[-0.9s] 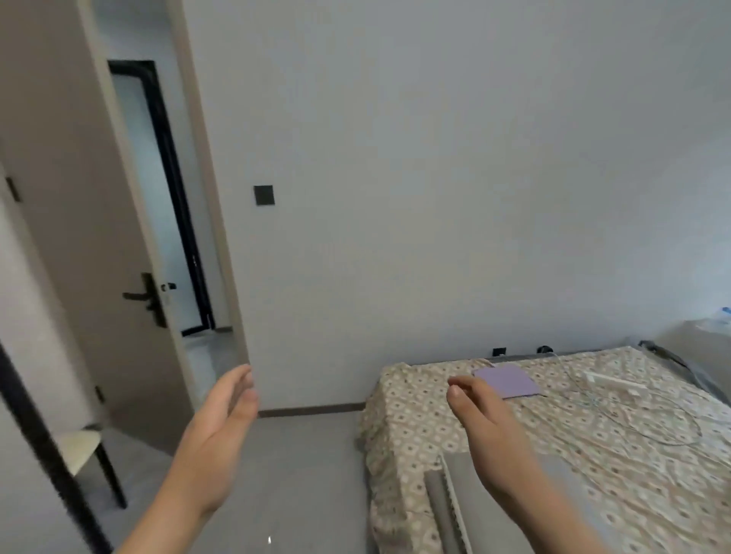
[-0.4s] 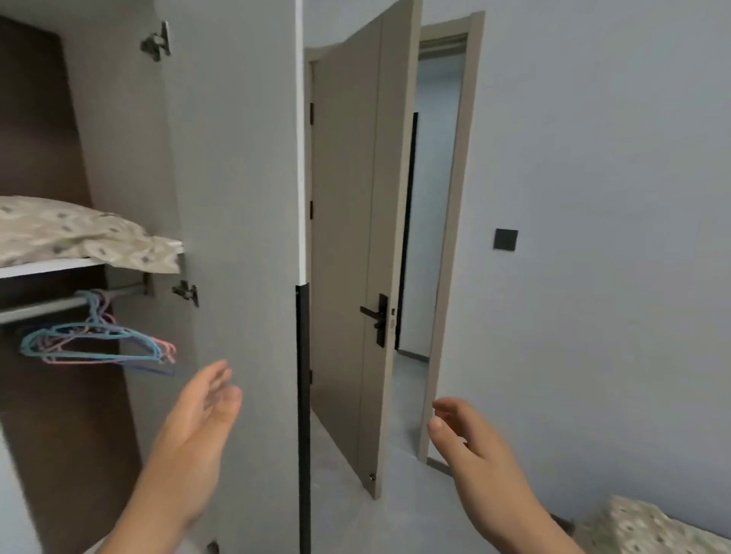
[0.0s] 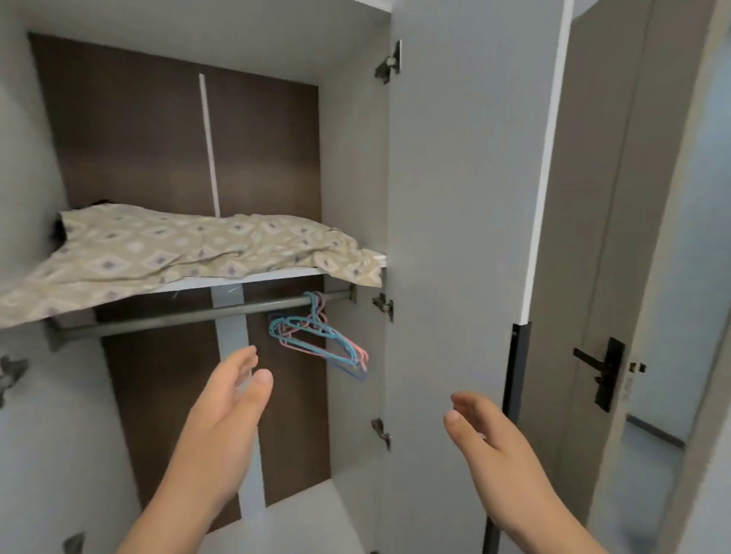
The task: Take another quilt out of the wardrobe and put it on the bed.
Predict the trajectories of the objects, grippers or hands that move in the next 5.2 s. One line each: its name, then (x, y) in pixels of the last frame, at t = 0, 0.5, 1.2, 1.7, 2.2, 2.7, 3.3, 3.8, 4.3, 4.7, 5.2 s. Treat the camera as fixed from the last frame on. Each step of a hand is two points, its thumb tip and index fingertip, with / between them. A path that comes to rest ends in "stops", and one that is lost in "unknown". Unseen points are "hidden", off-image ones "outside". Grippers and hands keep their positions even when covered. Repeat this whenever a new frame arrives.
beige diamond-patterned quilt: (206, 251) (206, 251) (221, 256) (214, 256) (216, 219) (254, 309) (334, 448) outside hidden hidden hidden
left hand: (264, 367)/(260, 337) (216, 269)/(190, 253) (178, 207)/(133, 214) (172, 224)/(140, 236) (145, 183)/(120, 194) (160, 259)/(130, 282) (234, 390)/(204, 413) (325, 489)/(292, 508) outside unknown
right hand: (448, 409)/(447, 389) (349, 281)/(347, 277) (275, 201)/(300, 216) (266, 225)/(288, 234) (279, 185)/(300, 192) (341, 254)/(367, 265) (448, 389)/(484, 409) outside unknown

